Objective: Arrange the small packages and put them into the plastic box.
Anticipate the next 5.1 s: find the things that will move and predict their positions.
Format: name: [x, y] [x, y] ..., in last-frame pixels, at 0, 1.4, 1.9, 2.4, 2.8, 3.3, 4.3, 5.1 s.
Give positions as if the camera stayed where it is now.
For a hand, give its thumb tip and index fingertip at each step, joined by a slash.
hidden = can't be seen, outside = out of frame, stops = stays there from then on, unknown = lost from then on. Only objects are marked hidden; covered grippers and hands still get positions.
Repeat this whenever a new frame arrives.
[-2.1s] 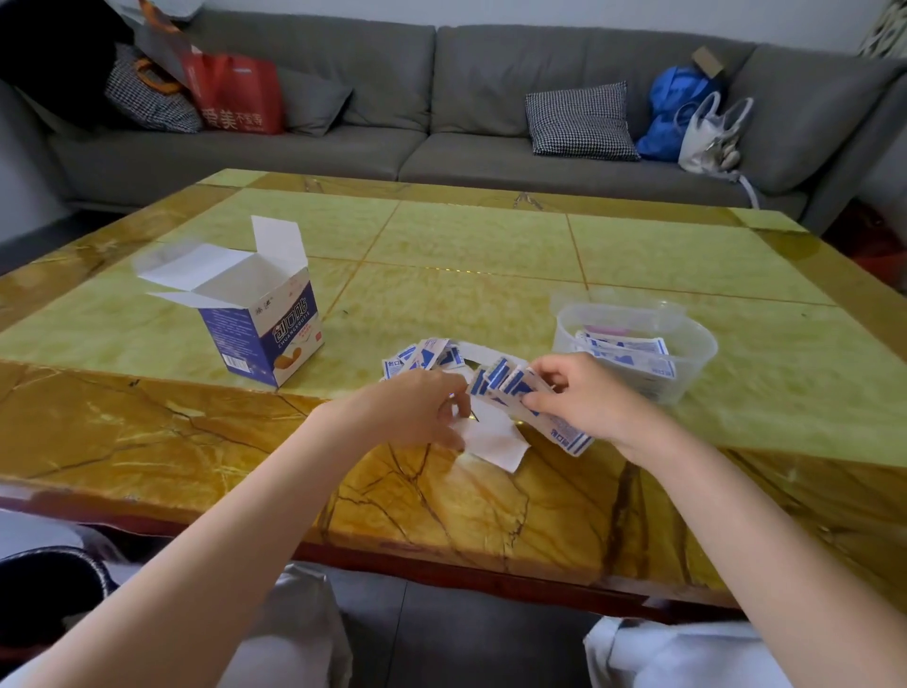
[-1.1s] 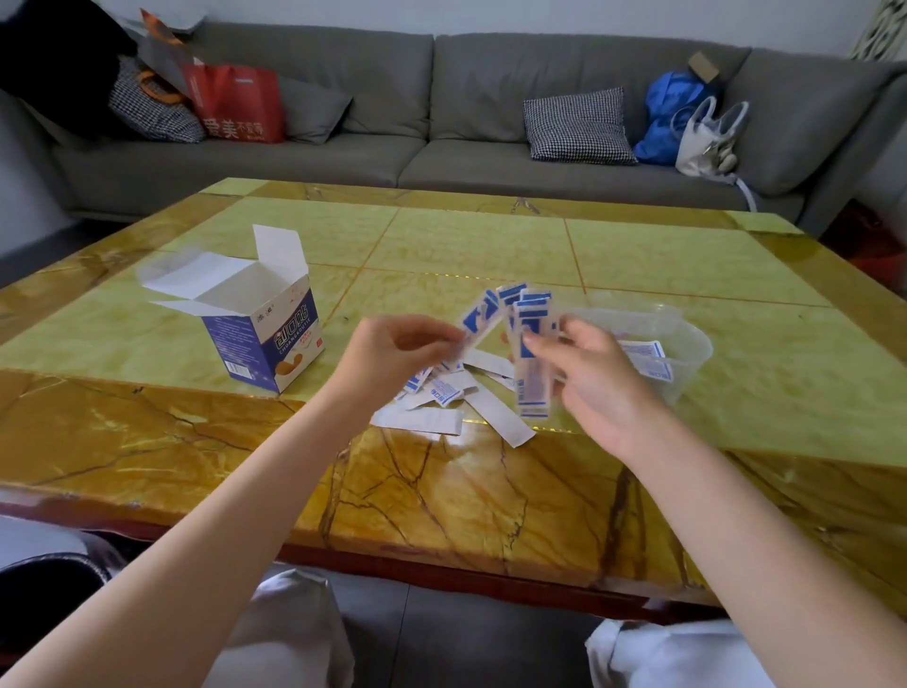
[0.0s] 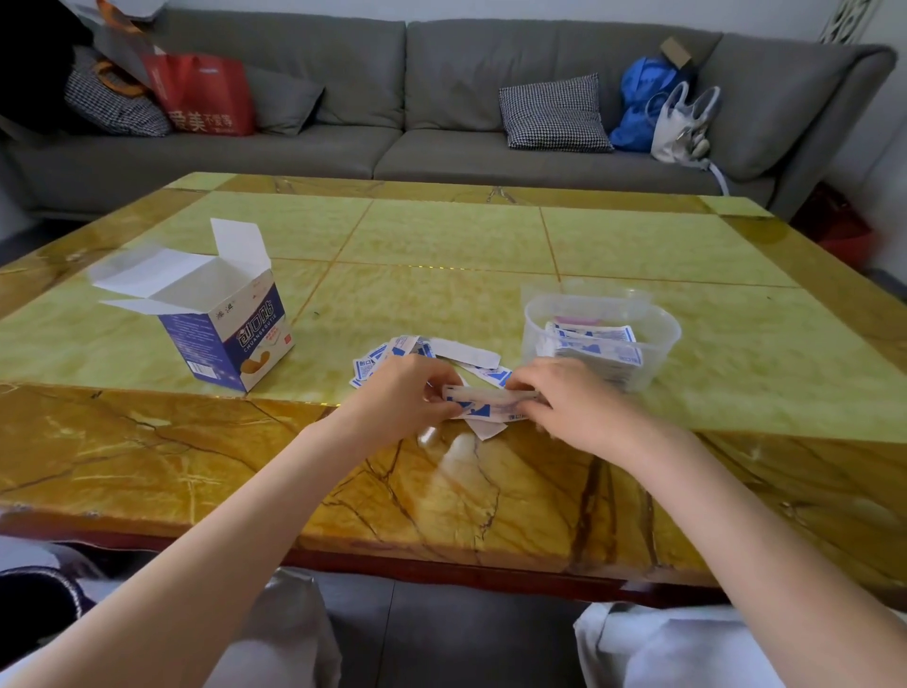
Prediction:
bunch of blue and white bandage packets: [489, 403] [591, 331] [594, 331] [589, 327] [577, 330] [572, 336] [600, 330] [600, 330]
left hand: [458, 407]/[461, 398] [553, 291]/[552, 304] [544, 292]/[543, 305] [619, 264]/[567, 291] [605, 276]/[576, 283] [606, 289]/[557, 325] [559, 228]/[539, 259] [416, 379]/[420, 371]
right hand: [513, 391]/[499, 390] [623, 297]/[617, 315] [643, 291]/[633, 312] [615, 281]/[610, 320] [604, 307]/[603, 332] [611, 314]/[603, 326] [579, 241]/[563, 270] [454, 385]/[448, 376]

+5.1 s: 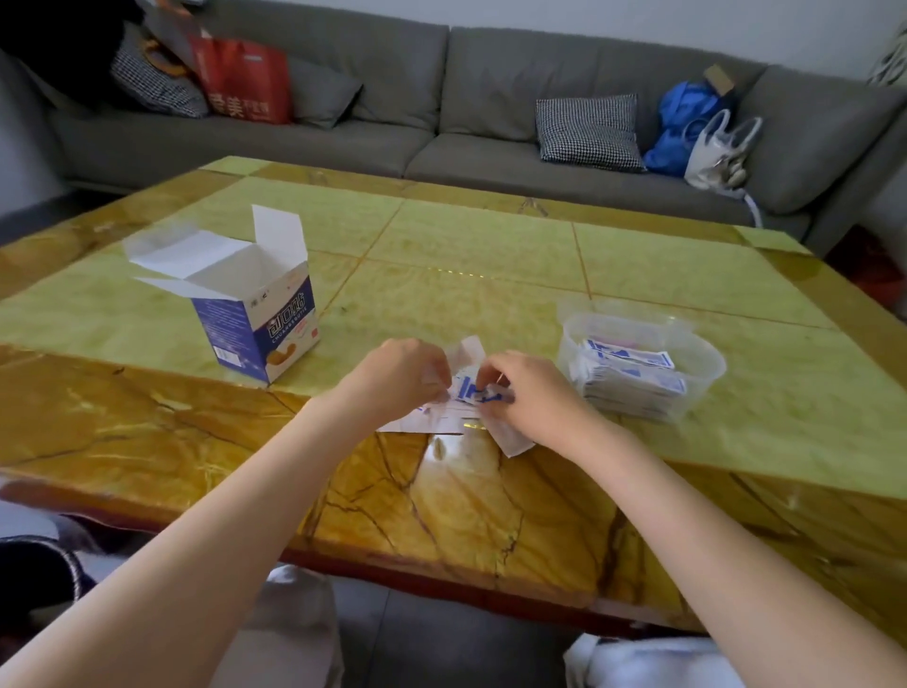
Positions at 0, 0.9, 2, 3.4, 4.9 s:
bunch of blue and white bandage packets: [479, 392] [512, 341] [532, 368] [461, 421] [525, 437]
left hand: [444, 387]/[448, 379] [435, 352]/[461, 349] [477, 348]/[454, 373] [426, 424]/[425, 396] [472, 403]/[508, 389]
right hand: [482, 397]/[477, 387] [503, 322]/[501, 293] [520, 351]/[521, 352] [482, 407]/[463, 411] [538, 425]/[525, 437]

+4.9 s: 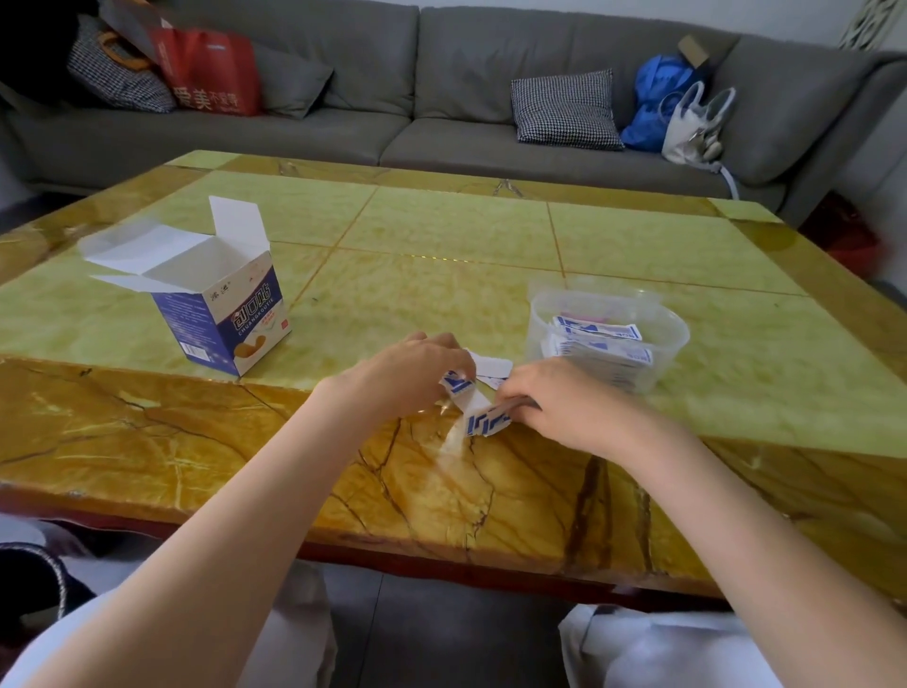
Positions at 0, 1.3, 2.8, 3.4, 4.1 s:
bunch of blue and white bandage packets: [496, 416] [458, 340] [493, 313] [472, 387] [493, 393]
left hand: [444, 385]/[480, 370] [434, 323]/[450, 329] [410, 358]/[402, 349] [464, 387]/[459, 379] [462, 368]/[473, 362]
right hand: [508, 403]/[497, 416] [456, 326]/[452, 319] [488, 303]/[493, 281] [485, 390]/[479, 386] [523, 389]/[509, 391]

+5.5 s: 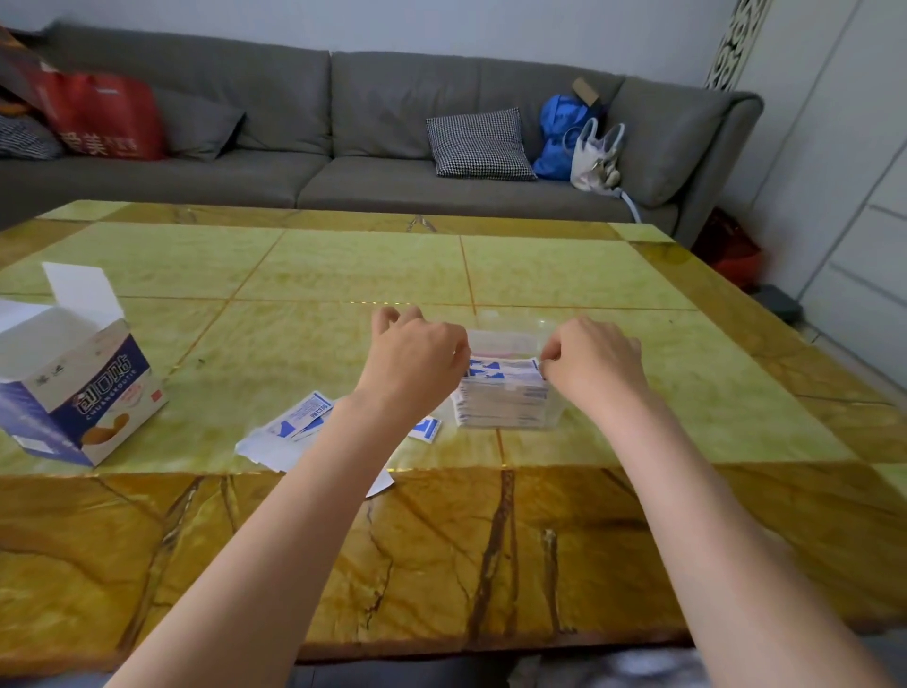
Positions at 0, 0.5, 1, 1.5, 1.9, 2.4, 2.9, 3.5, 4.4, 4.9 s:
bunch of blue and white bandage packets: [295, 426] [295, 426] [335, 425] [298, 392] [332, 437] [320, 420] [377, 431] [424, 480] [371, 401] [326, 418]
single bandage packet with white back: hidden hidden [332, 491] [263, 523] stops
left hand: [458, 330]/[457, 344] [457, 313]/[448, 332] [321, 448]/[306, 416] [300, 412]/[297, 416] [315, 409]/[316, 410] [305, 408]/[326, 388] [342, 402]/[358, 394] [361, 488]/[398, 448] [347, 370]/[355, 371] [286, 499]/[310, 423]
right hand: [557, 351]/[543, 352] [570, 325]/[562, 342] [392, 440]/[389, 420] [394, 439]/[389, 416] [302, 411]/[341, 415] [335, 409]/[339, 410] [404, 438]/[383, 413] [422, 467]/[429, 471] [370, 400]/[379, 400] [345, 415]/[330, 396]

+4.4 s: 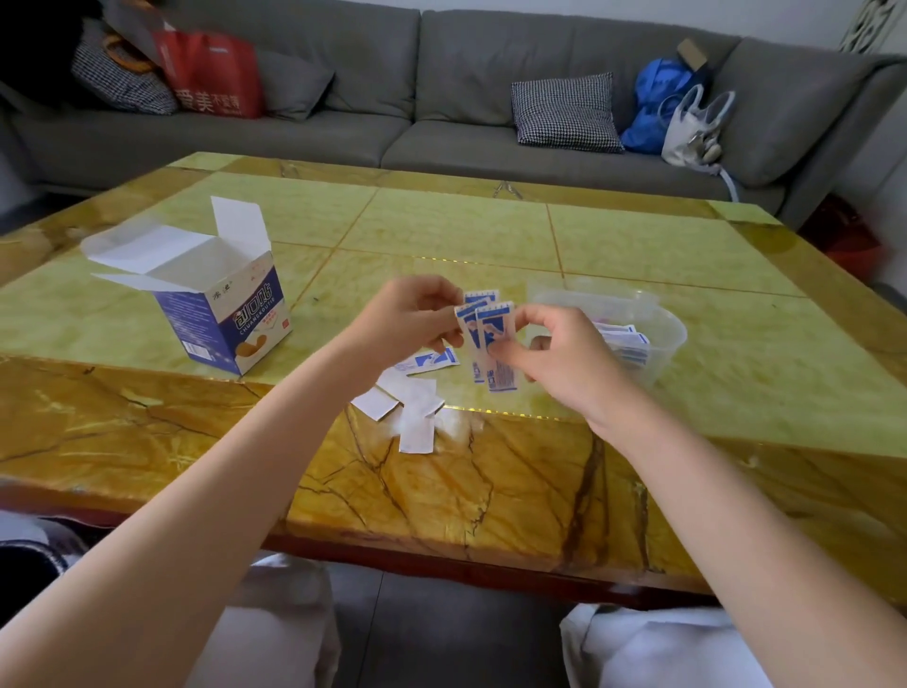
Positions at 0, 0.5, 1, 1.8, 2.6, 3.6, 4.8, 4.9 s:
bunch of blue and white bandage packets: [488, 339] [442, 351] [445, 340] [436, 323] [450, 328] [450, 353] [492, 331] [497, 316]
single bandage packet with white back: [418, 423] [418, 423] [418, 423] [418, 423] [418, 423] [414, 421] [435, 316] [445, 342]
left hand: [460, 313]/[467, 314] [395, 421]/[414, 360] [378, 359]/[381, 363] [428, 353]/[427, 352] [376, 300]/[372, 301] [417, 413]/[438, 353] [411, 320]/[400, 343] [415, 324]/[405, 346]
right hand: [483, 340]/[491, 341] [454, 353]/[440, 335] [452, 340]/[449, 339] [434, 318]/[425, 317] [449, 325]/[454, 298] [481, 348]/[444, 322] [485, 333]/[456, 321] [484, 319]/[458, 310]

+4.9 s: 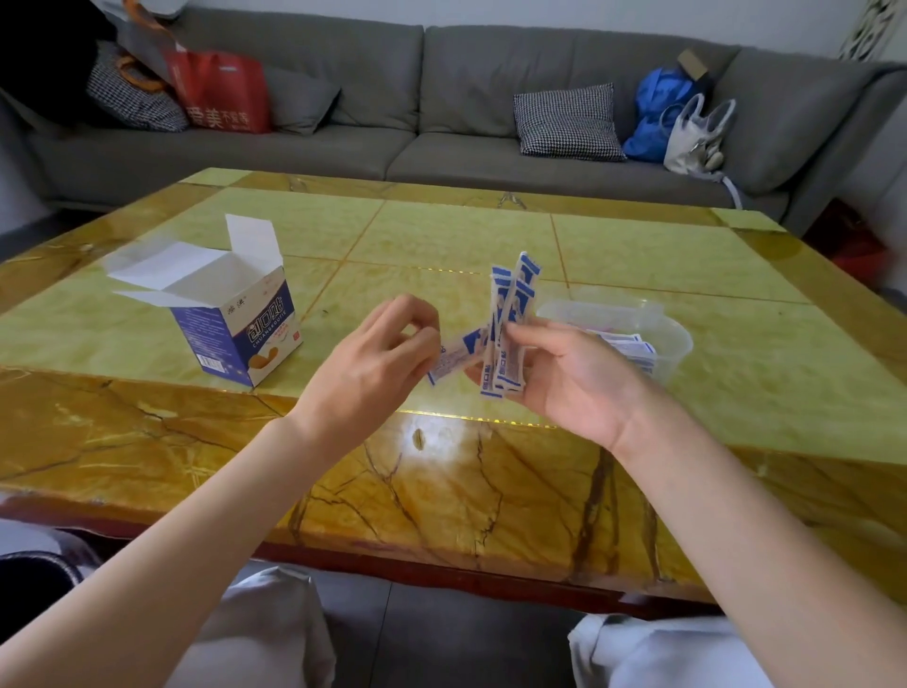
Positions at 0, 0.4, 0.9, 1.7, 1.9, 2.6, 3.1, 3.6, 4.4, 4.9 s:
bunch of blue and white bandage packets: [507, 328] [477, 351] [483, 417] [493, 373] [551, 299] [602, 331] [613, 330] [606, 331] [579, 344] [599, 337]
left hand: [428, 336]/[418, 358] [434, 363]/[428, 328] [454, 410]/[446, 398] [453, 371]/[456, 362] [502, 293]/[504, 290] [568, 296]/[569, 306] [621, 336]/[597, 348] [640, 231]/[587, 276] [625, 292]/[566, 325] [631, 256]/[564, 281]
right hand: [495, 331]/[469, 322] [510, 359]/[477, 307] [506, 405]/[504, 404] [529, 371]/[515, 364] [594, 288]/[605, 277] [650, 317]/[633, 318] [660, 313]/[643, 316] [656, 269]/[655, 297] [620, 328]/[607, 337] [635, 307]/[626, 319]

